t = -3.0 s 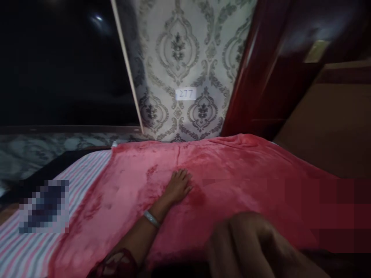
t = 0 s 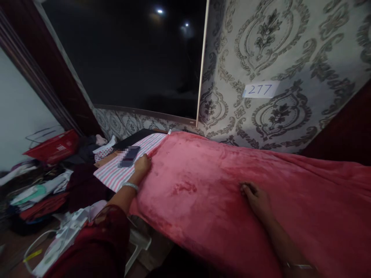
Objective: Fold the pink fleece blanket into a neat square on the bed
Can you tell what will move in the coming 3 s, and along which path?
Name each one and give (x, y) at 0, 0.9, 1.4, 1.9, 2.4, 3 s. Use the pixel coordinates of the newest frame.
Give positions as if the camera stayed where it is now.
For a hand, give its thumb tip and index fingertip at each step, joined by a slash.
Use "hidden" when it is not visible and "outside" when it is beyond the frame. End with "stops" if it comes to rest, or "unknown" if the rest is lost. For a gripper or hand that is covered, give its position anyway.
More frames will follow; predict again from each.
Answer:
pink fleece blanket: (255, 197) (269, 211) (272, 218) (256, 203) (259, 196) (260, 190)
left hand: (149, 159)/(146, 160) (134, 175)/(129, 180) unknown
right hand: (243, 185)/(239, 184) (245, 182)/(239, 181) (256, 200)/(254, 185) (254, 204)/(255, 186) (336, 250)/(321, 228) outside

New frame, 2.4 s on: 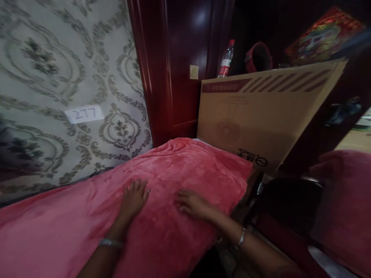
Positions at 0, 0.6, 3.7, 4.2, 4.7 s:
pink fleece blanket: (139, 216) (143, 206) (146, 204) hidden hidden
left hand: (146, 189)/(145, 180) (164, 181)/(162, 173) (165, 185)/(165, 175) (165, 184)/(164, 175) (165, 181)/(163, 173)
right hand: (179, 209)/(172, 201) (197, 182)/(197, 173) (205, 141)/(206, 142) unknown

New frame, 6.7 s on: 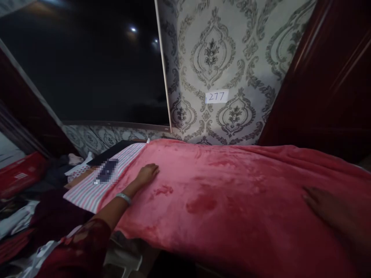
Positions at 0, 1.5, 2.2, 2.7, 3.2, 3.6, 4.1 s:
pink fleece blanket: (238, 197) (235, 195) (230, 191) (235, 189) (244, 198) (248, 204) (247, 201)
left hand: (159, 169)/(161, 167) (173, 158)/(172, 160) (177, 163)/(173, 167) (159, 171)/(159, 171) (154, 163)/(153, 164) (153, 160)/(152, 161) (153, 160)/(152, 160)
right hand: (301, 191)/(302, 190) (214, 174)/(211, 165) (218, 171)/(216, 174) (218, 173)/(215, 173) (241, 171)/(238, 174) (244, 179)/(240, 173) (240, 176)/(236, 171)

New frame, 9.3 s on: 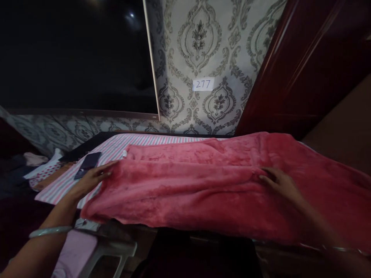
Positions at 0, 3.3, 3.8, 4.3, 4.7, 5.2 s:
pink fleece blanket: (232, 181) (247, 173) (222, 170) (218, 165) (220, 169) (224, 172)
right hand: (259, 173)/(258, 170) (345, 100)/(335, 100) (247, 148)/(245, 146) (242, 195)/(233, 182) (237, 193)/(227, 185) (243, 195)/(235, 188)

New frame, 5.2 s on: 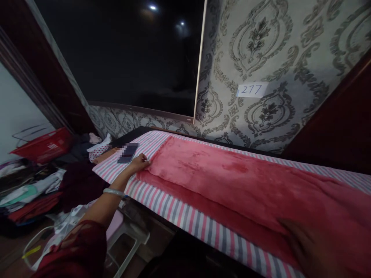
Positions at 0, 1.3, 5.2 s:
pink fleece blanket: (264, 197) hidden (245, 193)
right hand: (290, 235)/(278, 222) (307, 268)/(297, 244) (235, 201)/(232, 184)

